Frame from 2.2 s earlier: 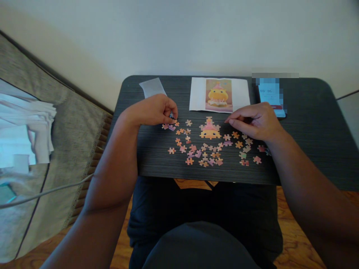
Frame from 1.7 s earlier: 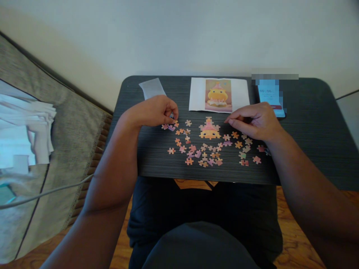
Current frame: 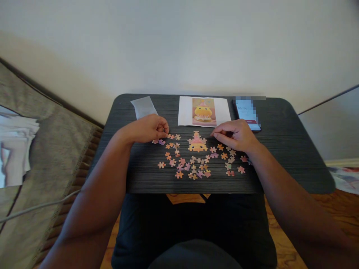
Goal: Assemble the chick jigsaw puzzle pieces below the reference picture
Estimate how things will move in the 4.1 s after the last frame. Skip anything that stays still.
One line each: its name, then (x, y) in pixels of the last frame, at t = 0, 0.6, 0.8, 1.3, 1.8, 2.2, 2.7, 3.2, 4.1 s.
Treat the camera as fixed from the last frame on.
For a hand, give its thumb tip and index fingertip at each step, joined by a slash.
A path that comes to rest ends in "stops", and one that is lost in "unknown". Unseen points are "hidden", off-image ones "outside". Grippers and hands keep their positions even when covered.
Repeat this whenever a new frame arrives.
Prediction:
left hand: (168, 138)/(165, 138) (170, 137)/(171, 135) (170, 138)/(169, 137) (168, 139)/(164, 140) (166, 137)/(163, 140) (167, 137)/(162, 140) (171, 137)/(165, 136) (172, 138)/(172, 135) (174, 138)/(176, 135)
right hand: (214, 136)/(214, 140) (213, 137)/(214, 139) (213, 137)/(214, 139) (222, 131)/(221, 134) (217, 144)/(216, 144) (215, 149)/(214, 147) (214, 146)/(216, 145) (216, 132)/(222, 136) (218, 132)/(223, 137)

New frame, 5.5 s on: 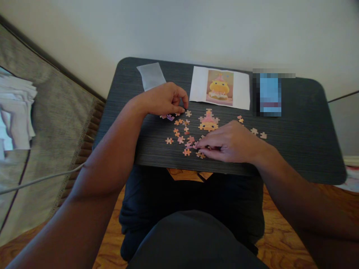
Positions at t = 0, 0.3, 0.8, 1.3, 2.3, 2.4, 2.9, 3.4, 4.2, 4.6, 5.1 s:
left hand: (185, 115)/(186, 112) (183, 115)/(187, 112) (183, 114)/(186, 112) (184, 115)/(185, 112) (183, 117)/(184, 113) (184, 115)/(184, 112) (178, 102)/(177, 102) (179, 109)/(175, 109) (181, 105)/(178, 105) stops
right hand: (202, 150)/(196, 150) (192, 155)/(191, 155) (201, 161)/(196, 158) (217, 164)/(210, 156) (213, 158)/(207, 151) (231, 148)/(225, 146) (274, 135)/(267, 137) (266, 139)/(262, 140) (238, 133)/(234, 127) (233, 133)/(232, 128) (233, 132)/(234, 130)

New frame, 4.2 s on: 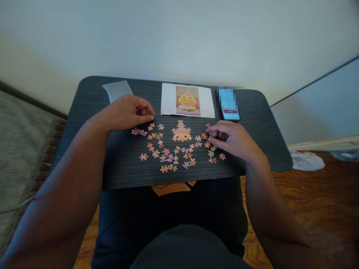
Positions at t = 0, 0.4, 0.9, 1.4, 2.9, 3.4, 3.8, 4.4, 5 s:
yellow-orange puzzle piece: (204, 136) (204, 136) (204, 136) (203, 136) (204, 135) (207, 135) (199, 136) (181, 137) (181, 137)
left hand: (153, 120)/(152, 120) (154, 119)/(152, 120) (155, 120)/(152, 120) (156, 119)/(153, 121) (156, 118)/(153, 120) (156, 118)/(154, 119) (166, 121)/(164, 124) (182, 141)/(180, 142) (179, 141)/(177, 142)
right hand: (209, 139)/(205, 134) (206, 140)/(204, 135) (205, 139)/(206, 137) (204, 140)/(206, 138) (205, 135)/(209, 139) (207, 136)/(208, 132) (198, 139)/(198, 133) (179, 147)/(185, 141) (181, 146)/(184, 142)

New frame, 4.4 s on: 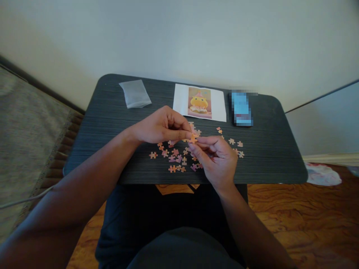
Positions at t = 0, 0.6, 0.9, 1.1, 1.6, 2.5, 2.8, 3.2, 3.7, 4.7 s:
yellow-orange puzzle piece: (193, 138) (193, 139) (192, 139) (192, 141) (190, 142) (187, 144) stops
left hand: (193, 142)/(191, 143) (191, 142)/(188, 143) (191, 143)/(188, 145) (192, 142)/(187, 147) (181, 131)/(188, 131) (182, 132)/(192, 133) (182, 134)/(190, 136) (181, 135)/(190, 136) (182, 135)/(191, 136) (181, 131)/(186, 132)
right hand: (189, 148)/(196, 143) (191, 148)/(195, 144) (189, 149)/(193, 138) (192, 147)/(191, 140) (191, 147)/(189, 141) (195, 149)/(189, 146) (193, 149)/(187, 145) (192, 149)/(186, 145) (193, 149)/(187, 144) (225, 150)/(217, 149)

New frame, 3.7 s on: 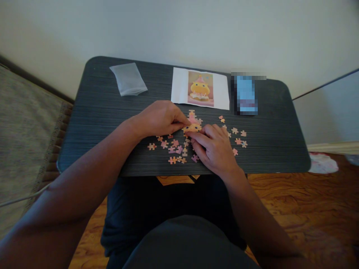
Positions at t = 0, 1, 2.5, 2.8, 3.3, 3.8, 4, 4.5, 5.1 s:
yellow-orange puzzle piece: hidden (217, 138) (217, 138) (217, 138) (216, 134) (198, 132) stops
right hand: (194, 139)/(187, 135) (227, 140)/(219, 140) (220, 141)/(219, 136) (216, 142)/(218, 138) (214, 138)/(216, 134) (198, 137)/(199, 134) (198, 137)/(200, 136) (200, 136)/(198, 138) (223, 135)/(221, 136)

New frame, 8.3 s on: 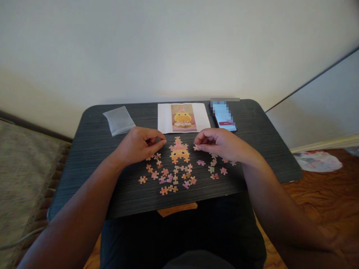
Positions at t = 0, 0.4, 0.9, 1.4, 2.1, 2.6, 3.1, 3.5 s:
left hand: (164, 142)/(164, 145) (164, 144)/(167, 144) (165, 144)/(166, 146) (164, 144)/(164, 145) (151, 148)/(150, 148) (145, 145)/(149, 143) (149, 152)/(150, 145) (150, 153)/(149, 149)
right hand: (195, 148)/(196, 148) (192, 146)/(189, 143) (194, 148)/(194, 146) (197, 150)/(196, 148) (201, 141)/(202, 141) (203, 137)/(203, 137) stops

